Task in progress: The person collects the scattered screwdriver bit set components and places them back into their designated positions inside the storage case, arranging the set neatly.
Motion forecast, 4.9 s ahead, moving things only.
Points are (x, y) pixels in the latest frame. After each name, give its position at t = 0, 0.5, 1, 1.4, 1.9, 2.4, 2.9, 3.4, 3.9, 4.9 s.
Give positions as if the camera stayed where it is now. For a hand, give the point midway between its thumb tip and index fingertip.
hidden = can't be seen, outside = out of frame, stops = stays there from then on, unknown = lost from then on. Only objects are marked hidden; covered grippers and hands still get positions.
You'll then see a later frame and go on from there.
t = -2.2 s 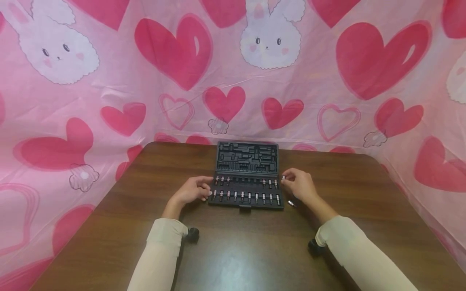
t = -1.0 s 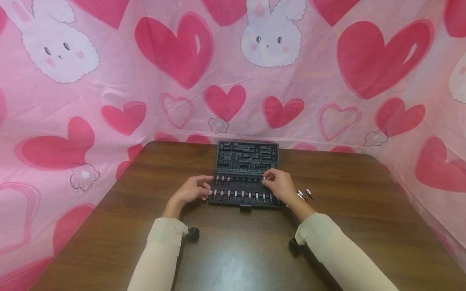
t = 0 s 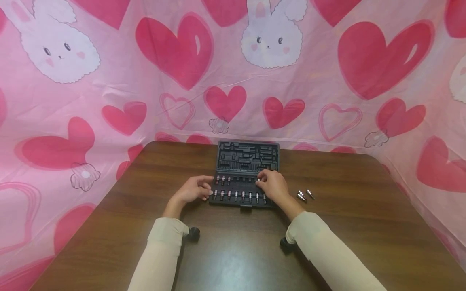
right hand: (258, 182) (258, 184) (258, 183) (257, 184) (259, 183) (268, 184) (275, 190) (280, 199) (284, 205) (288, 204)

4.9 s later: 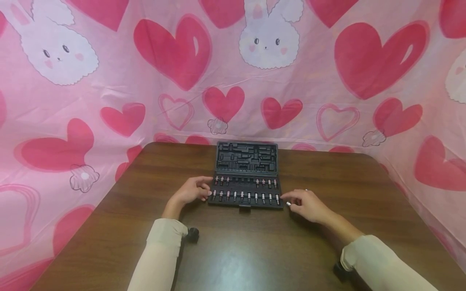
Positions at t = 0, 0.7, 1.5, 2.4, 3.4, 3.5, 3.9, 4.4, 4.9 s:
silver socket bit: (289, 204) (280, 196) (269, 184) (258, 179) (251, 180) stops
right hand: (287, 204) (280, 199) (269, 186) (258, 181) (251, 180) (251, 181) (251, 183) (251, 183) (257, 182)

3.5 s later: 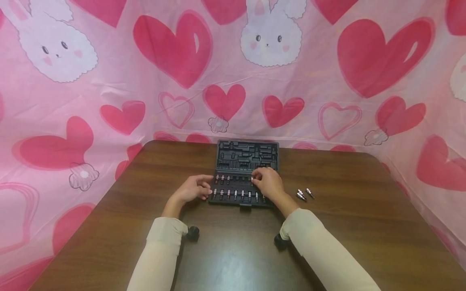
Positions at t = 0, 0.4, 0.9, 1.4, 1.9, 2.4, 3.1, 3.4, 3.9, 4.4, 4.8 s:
right hand: (252, 180) (251, 182) (252, 182) (258, 181) (268, 181) (282, 184) (300, 188) (304, 190) (308, 192) stops

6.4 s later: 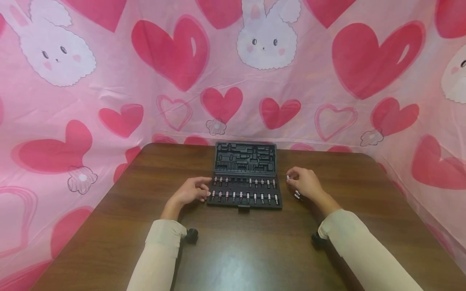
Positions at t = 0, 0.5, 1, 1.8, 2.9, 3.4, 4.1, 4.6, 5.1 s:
silver socket bit: (288, 178) (282, 176) (275, 173) (261, 174) (245, 177) stops
right hand: (289, 179) (282, 177) (276, 174) (261, 176) (245, 179) stops

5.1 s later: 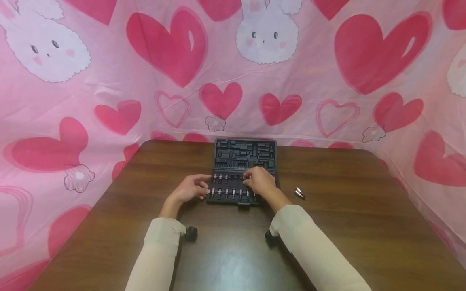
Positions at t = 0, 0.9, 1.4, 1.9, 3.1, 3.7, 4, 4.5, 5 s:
silver socket bit: (299, 190) (299, 190) (299, 190) (299, 190) (299, 190) (299, 190) (300, 188) (301, 185) (297, 179)
right hand: (243, 180) (245, 182) (253, 178) (263, 180) (294, 184) (299, 188) (300, 187) (302, 187) (298, 181)

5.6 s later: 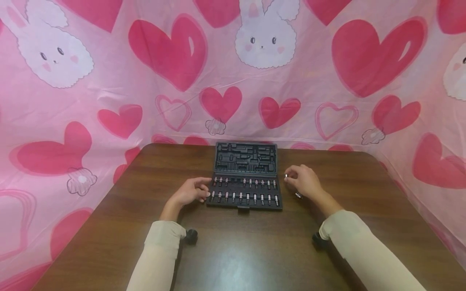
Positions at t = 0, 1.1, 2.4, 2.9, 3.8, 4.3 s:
silver socket bit: (286, 177) (262, 177) (242, 179) (239, 179) stops
right hand: (287, 178) (262, 178) (242, 181) (239, 181) stops

